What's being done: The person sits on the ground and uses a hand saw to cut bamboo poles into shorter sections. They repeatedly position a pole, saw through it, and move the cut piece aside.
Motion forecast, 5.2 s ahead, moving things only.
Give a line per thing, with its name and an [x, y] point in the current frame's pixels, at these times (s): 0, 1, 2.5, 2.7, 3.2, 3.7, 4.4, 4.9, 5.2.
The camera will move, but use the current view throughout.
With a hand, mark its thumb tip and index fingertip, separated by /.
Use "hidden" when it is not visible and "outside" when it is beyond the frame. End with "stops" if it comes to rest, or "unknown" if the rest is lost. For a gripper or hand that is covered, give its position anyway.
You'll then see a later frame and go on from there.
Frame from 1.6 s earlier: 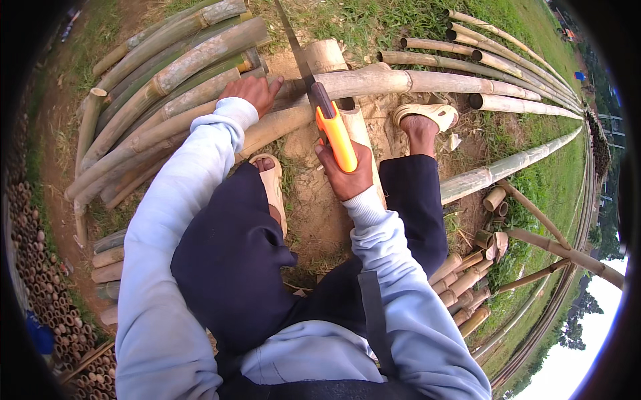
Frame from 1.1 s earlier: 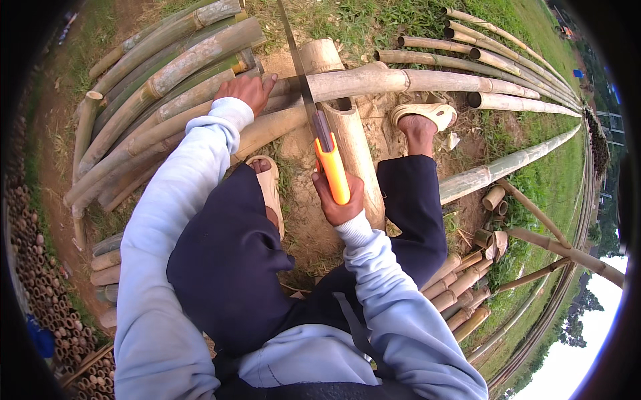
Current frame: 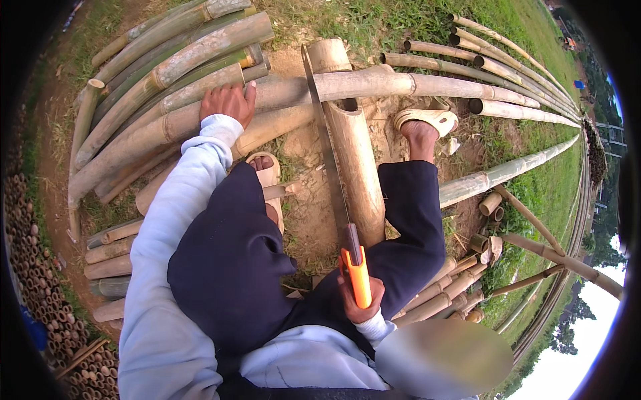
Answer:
hand saw with orange handle: [343, 205] [341, 209] [329, 123] [343, 205] [341, 209] [344, 202] [335, 161] [339, 183] [328, 134]
right hand: [339, 273]/[341, 271] [336, 264]/[338, 261] [323, 188]/[329, 197] [341, 280]/[343, 268] [338, 280]/[339, 274] [346, 276]/[348, 272] [336, 229]/[338, 224] [338, 251]/[342, 243] [324, 197]/[330, 205]

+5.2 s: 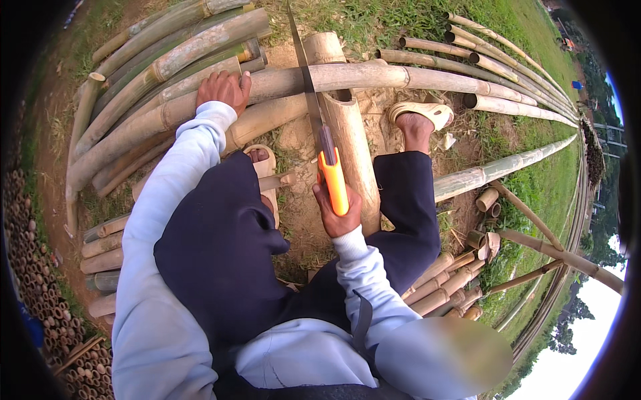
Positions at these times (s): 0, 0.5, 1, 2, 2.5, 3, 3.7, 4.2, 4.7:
hand saw with orange handle: [319, 125] [316, 93] [316, 88] [318, 103] [321, 133] [331, 179] [317, 93] [322, 139] [320, 143]
right hand: [316, 186]/[322, 194] [316, 159]/[321, 166] [312, 147]/[319, 158] [318, 162]/[324, 170] [322, 197]/[326, 202] [334, 251]/[337, 241] [314, 149]/[319, 160] [325, 204]/[329, 208] [324, 207]/[327, 204]

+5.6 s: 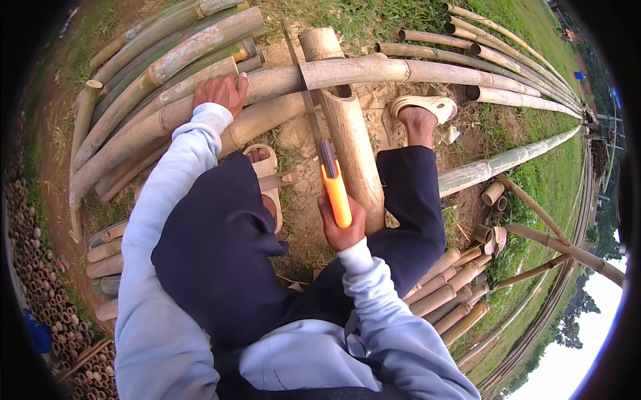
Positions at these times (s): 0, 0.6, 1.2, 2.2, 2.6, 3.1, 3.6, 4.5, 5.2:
hand saw with orange handle: [320, 135] [314, 97] [316, 103] [318, 93] [332, 173] [321, 168] [359, 136] [453, 179] [492, 217]
long bamboo pole: [363, 70] [369, 67] [367, 67] [373, 70] [364, 68] [397, 71] [397, 71] [428, 73] [449, 68]
short cut bamboo section: hidden hidden hidden hidden hidden [206, 123] [152, 159] [143, 163] [143, 163]
left hand: [245, 76]/[234, 83] [248, 74]/[237, 79] [246, 71]/[235, 81] [250, 72]/[237, 83] [244, 76]/[231, 86] [231, 91]/[225, 102] [180, 128]/[175, 144] [326, 85]/[323, 64] [344, 72]/[341, 46]
right hand: [320, 187]/[324, 186] [317, 166]/[322, 170] [320, 171]/[326, 176] [317, 159]/[323, 166] [330, 232]/[333, 224] [330, 231]/[333, 232] [370, 224]/[367, 224] [420, 257]/[421, 255] [450, 281]/[447, 282]

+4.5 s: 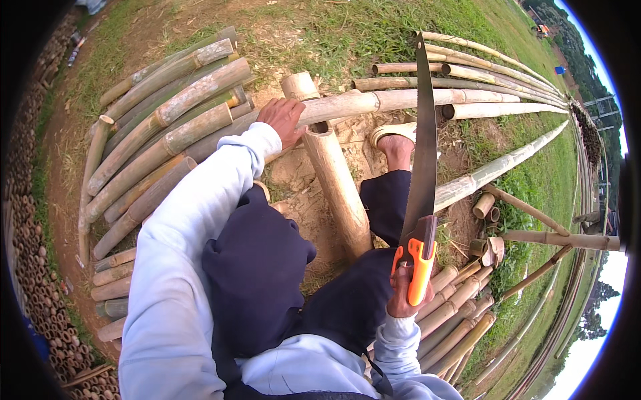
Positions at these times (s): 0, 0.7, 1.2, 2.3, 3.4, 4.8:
hand saw with orange handle: [423, 190] [470, 219] [472, 205] [447, 199] [441, 195] [367, 187]
long bamboo pole: [386, 100] [406, 92] [322, 117] [256, 143] [256, 143] [322, 108]
thin bamboo measuring stick: [120, 258] [120, 258] [120, 258] [177, 239] [166, 163] [185, 145]
left hand: [302, 126]/[297, 108] [316, 113]/[312, 89] [145, 194]/[139, 161] [222, 224]/[221, 216] [246, 138]/[231, 118] [256, 144]/[255, 115]
right hand: [402, 268]/[403, 267] [437, 289]/[435, 290] [445, 280]/[441, 280] [432, 283]/[432, 281] [431, 273]/[422, 286] [374, 260]/[375, 254]

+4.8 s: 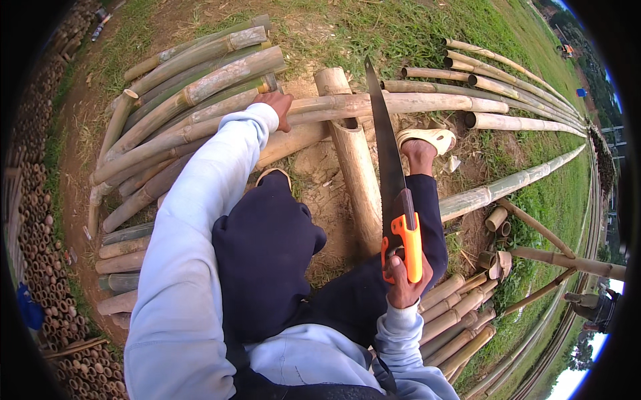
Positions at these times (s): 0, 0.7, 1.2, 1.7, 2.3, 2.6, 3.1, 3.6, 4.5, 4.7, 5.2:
hand saw with orange handle: [394, 185] [370, 175] [360, 169] [328, 143] [329, 121] [337, 194] [336, 201] [338, 197] [326, 113] [338, 195] [333, 169]
long bamboo pole: [356, 104] [359, 105] [358, 103] [348, 105] [350, 108] [340, 104] [343, 105] [343, 103] [351, 104] [343, 103] [345, 102]
thin bamboo measuring stick: [215, 124] [213, 126] [203, 127] [198, 133] [204, 135] [199, 131] [201, 131] stops
left hand: [285, 132]/[286, 104] [267, 135]/[269, 109] [253, 135]/[255, 109] [253, 139]/[257, 111] [259, 143]/[265, 113] [256, 137]/[257, 112] [253, 139]/[256, 111] [267, 132]/[256, 111] [281, 115]/[256, 113] [277, 116]/[251, 116] [278, 113]/[251, 115]
right hand: [393, 257]/[394, 251] [374, 240]/[380, 222] [364, 235]/[369, 219] [327, 204]/[333, 197] [328, 177]/[333, 186] [337, 250]/[339, 247] [331, 258]/[333, 259] [337, 254]/[338, 245] [324, 167]/[329, 176] [333, 253]/[337, 259] [329, 229]/[334, 235]

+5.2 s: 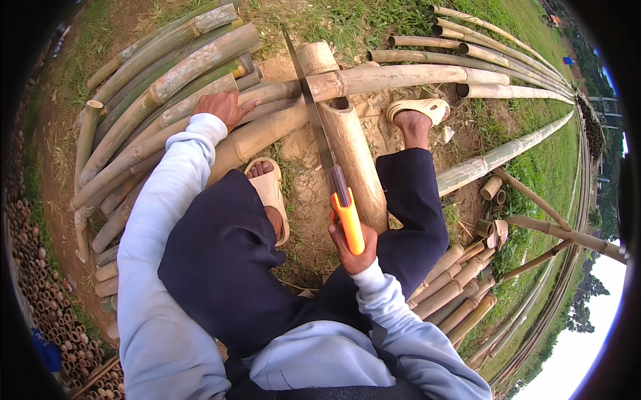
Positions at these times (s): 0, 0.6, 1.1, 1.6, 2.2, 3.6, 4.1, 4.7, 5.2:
hand saw with orange handle: [329, 158] [334, 176] [321, 124] [321, 118] [313, 93] [302, 95] [308, 89] [311, 106] [314, 119]
thin bamboo measuring stick: [176, 129] [175, 130] [177, 128] [179, 126] [174, 130] [199, 216] stops
left hand: [259, 98]/[228, 103] [259, 101]/[227, 106] [260, 100]/[229, 104] [262, 97]/[230, 102] [254, 96]/[230, 96] [232, 127]/[221, 100] stops
right hand: [330, 224]/[335, 229] [334, 242]/[338, 243] [320, 193]/[327, 199] [321, 188]/[328, 194] [315, 144]/[322, 153] [305, 151]/[311, 157] [306, 141]/[313, 144] [310, 172]/[318, 177] [317, 183]/[323, 190]

